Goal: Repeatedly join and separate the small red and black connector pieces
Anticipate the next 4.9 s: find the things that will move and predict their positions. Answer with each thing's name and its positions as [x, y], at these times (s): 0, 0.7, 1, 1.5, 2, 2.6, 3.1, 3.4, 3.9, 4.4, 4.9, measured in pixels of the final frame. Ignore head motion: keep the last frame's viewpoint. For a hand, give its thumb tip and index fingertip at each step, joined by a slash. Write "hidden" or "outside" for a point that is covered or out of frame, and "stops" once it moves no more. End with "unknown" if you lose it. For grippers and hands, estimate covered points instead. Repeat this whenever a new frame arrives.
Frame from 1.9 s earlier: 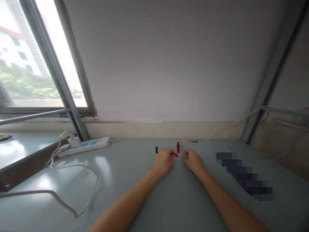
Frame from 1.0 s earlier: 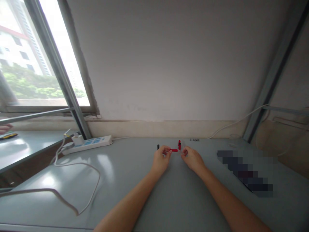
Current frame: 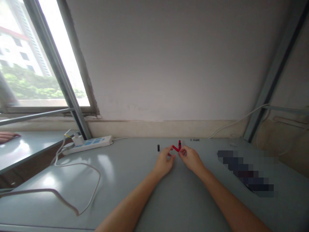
small red connector piece: [176, 148] [177, 150] [178, 152] [169, 151] [163, 147] stops
left hand: [173, 155]/[174, 145] [174, 161]/[178, 146] [172, 155]/[174, 152] [161, 151]/[158, 147] [160, 152]/[159, 152] [160, 152]/[158, 152] [160, 153]/[158, 154] [173, 158]/[173, 156] [178, 156]/[179, 143] [178, 153]/[181, 145] [173, 153]/[176, 151]
right hand: [180, 153]/[179, 153] [179, 153]/[179, 154] [180, 156]/[180, 157] [171, 156]/[170, 156] [164, 151]/[164, 151] [164, 152]/[164, 149] [177, 157]/[176, 154] [183, 159]/[181, 155] [184, 162]/[182, 154] [183, 162]/[182, 153] [182, 159]/[181, 152]

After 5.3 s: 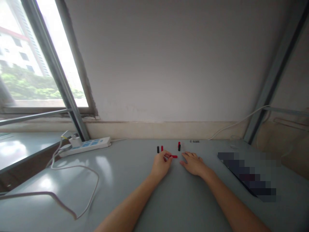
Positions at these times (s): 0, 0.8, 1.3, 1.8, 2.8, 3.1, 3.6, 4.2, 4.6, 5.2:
small red connector piece: [174, 157] [170, 152] [174, 153] [173, 155] [166, 149] stops
small black connector piece: [179, 148] [179, 148] [179, 148] [179, 148] [179, 148] [179, 148] [178, 151] [177, 154] [176, 156] [171, 153]
left hand: [171, 157]/[172, 156] [167, 152]/[167, 152] [174, 154]/[172, 153] [171, 152]/[170, 151] [158, 145]/[159, 147] [159, 145]/[161, 148] [180, 160]/[181, 148] [178, 150]/[180, 148] [174, 157]/[176, 157] [168, 154]/[167, 154]
right hand: [181, 161]/[181, 154] [183, 148]/[181, 150] [179, 149]/[179, 151] [175, 158]/[174, 157] [166, 152]/[166, 151] [168, 154]/[168, 152] [185, 155]/[184, 153] [183, 157]/[180, 151] [182, 155]/[179, 150] [183, 150]/[180, 150]

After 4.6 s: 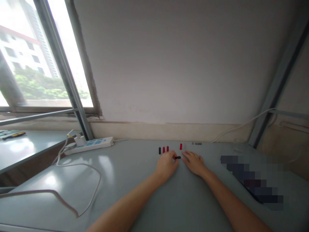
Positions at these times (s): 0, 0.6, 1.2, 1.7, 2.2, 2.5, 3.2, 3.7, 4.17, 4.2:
small black connector piece: [178, 158] [173, 155] [172, 152] [172, 153] [173, 153] [173, 154] [175, 156] [173, 157] [173, 149] [173, 149]
left hand: [176, 159]/[178, 159] [169, 156]/[169, 156] [168, 154]/[168, 153] [170, 154]/[169, 154] [170, 153]/[169, 154] [170, 152]/[169, 154] [175, 154]/[172, 158] [174, 155]/[172, 153] [171, 161]/[173, 162] [171, 161]/[173, 163]
right hand: [183, 157]/[181, 152] [185, 152]/[182, 152] [184, 147]/[185, 149] [184, 146]/[186, 149] [183, 146]/[185, 150] [182, 147]/[184, 150] [177, 150]/[180, 153] [176, 161]/[175, 161] [174, 153]/[173, 152] [174, 153]/[172, 152]

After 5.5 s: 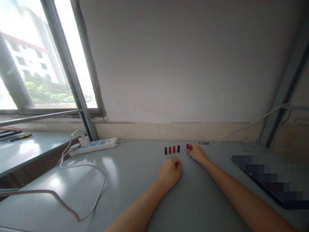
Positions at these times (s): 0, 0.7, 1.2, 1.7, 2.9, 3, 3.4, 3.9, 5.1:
small red connector piece: [187, 147] [184, 164] [182, 159] [182, 157] [186, 149] stops
left hand: [179, 163]/[182, 166] [181, 164]/[185, 160] [178, 158]/[180, 157] [179, 157]/[180, 156] [180, 163]/[182, 164] stops
right hand: [187, 149]/[187, 149] [183, 167]/[184, 169] [185, 160]/[183, 163] [187, 159]/[184, 159] [185, 153]/[185, 154] [185, 153]/[184, 153] [188, 156]/[187, 154] [190, 155]/[189, 156] [184, 158]/[182, 153]

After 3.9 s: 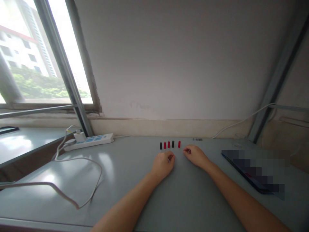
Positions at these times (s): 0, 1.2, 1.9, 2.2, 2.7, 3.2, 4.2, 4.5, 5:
small red connector piece: [179, 144] [179, 144] [178, 148] [177, 149] [174, 151] [175, 154] [184, 140] stops
left hand: [173, 157]/[175, 159] [174, 157]/[176, 160] [173, 153]/[172, 147] [173, 150]/[174, 152] [170, 148]/[171, 151] [173, 152]/[174, 153] [175, 158]/[177, 160] stops
right hand: [184, 151]/[183, 152] [179, 154]/[177, 149] [180, 143]/[183, 146] [179, 145]/[181, 148] [177, 156]/[176, 155] [177, 155]/[177, 155] [184, 142]/[184, 143] stops

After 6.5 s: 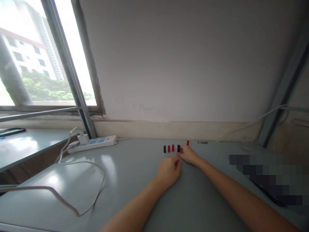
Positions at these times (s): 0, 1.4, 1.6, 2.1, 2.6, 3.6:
small black connector piece: [179, 148] [181, 156] [180, 156] [176, 155] [181, 159] [190, 149]
left hand: [180, 161]/[181, 165] [176, 153]/[176, 160] [175, 151]/[175, 160] [171, 148]/[172, 159] [178, 155]/[177, 155] [182, 163]/[183, 166]
right hand: [178, 153]/[178, 153] [184, 158]/[185, 158] [184, 158]/[185, 159] [186, 158]/[186, 159] [183, 158]/[183, 162] [190, 151]/[191, 153]

